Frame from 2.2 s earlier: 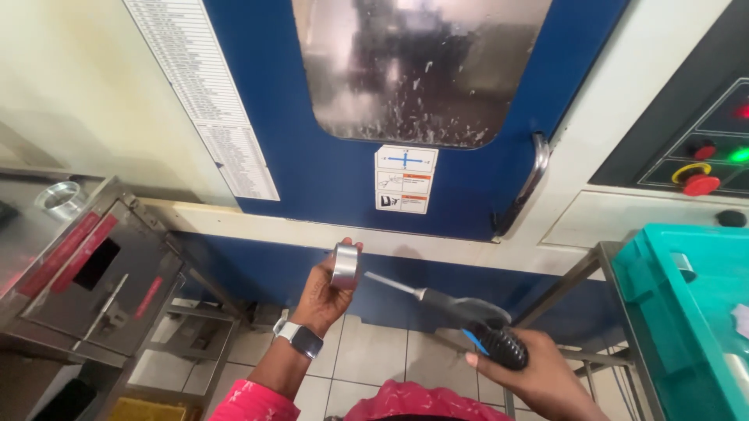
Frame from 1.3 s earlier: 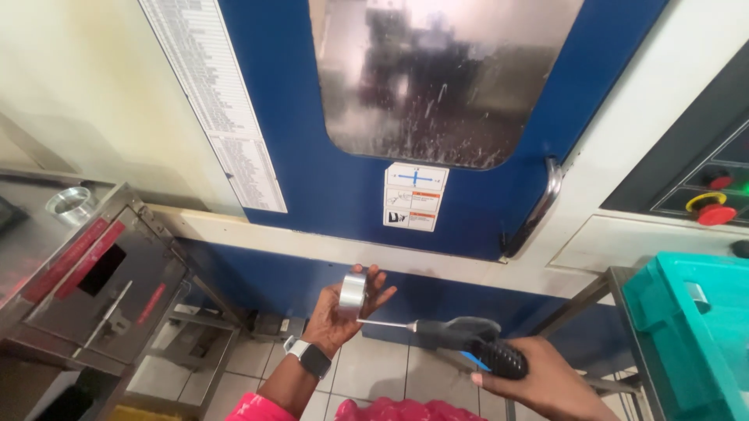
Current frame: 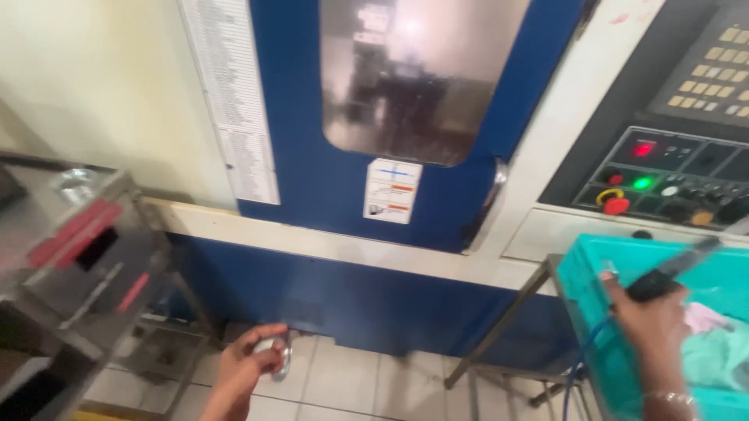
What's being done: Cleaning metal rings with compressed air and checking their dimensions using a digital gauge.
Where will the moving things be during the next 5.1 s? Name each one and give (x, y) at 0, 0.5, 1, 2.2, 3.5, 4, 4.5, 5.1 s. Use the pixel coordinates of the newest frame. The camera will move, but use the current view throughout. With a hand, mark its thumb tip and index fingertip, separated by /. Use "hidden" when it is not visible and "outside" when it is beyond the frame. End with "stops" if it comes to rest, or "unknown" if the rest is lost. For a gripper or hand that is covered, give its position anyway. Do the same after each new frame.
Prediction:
machined metal ring: (274, 355) (35, 416) outside outside outside outside outside hidden
left hand: (276, 358)/(282, 331) (29, 418)/(53, 377) outside outside outside outside outside outside
right hand: (605, 284)/(666, 293) (408, 281)/(414, 247) outside outside outside outside (248, 234)/(243, 239) (310, 257)/(309, 260)

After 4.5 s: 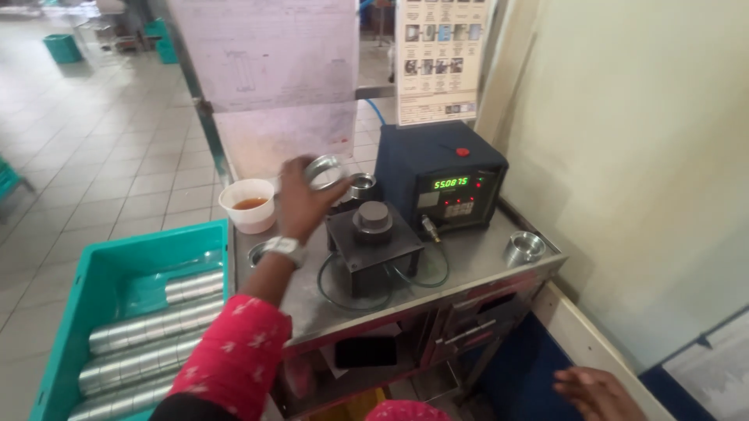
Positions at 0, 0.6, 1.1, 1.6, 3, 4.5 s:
left hand: (353, 186)/(316, 163) (313, 249)/(306, 229) unknown
right hand: (586, 375)/(573, 371) outside unknown

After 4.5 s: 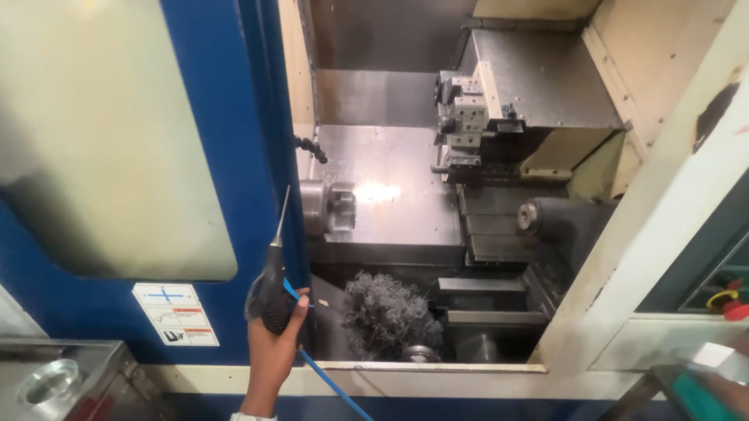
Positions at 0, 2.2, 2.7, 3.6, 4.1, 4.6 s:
black air gun with blue hose: (270, 294) hidden hidden (420, 209) (427, 196) (423, 207)
blue sliding machine door with window: (146, 193) (336, 128) stops
machined metal ring: (346, 210) hidden hidden (372, 257) (367, 246) (370, 243)
left hand: (308, 299)/(304, 293) (414, 213)/(408, 211) (416, 258)/(407, 253) (372, 243)/(371, 243) (370, 233)/(369, 230) (375, 227)/(373, 228)

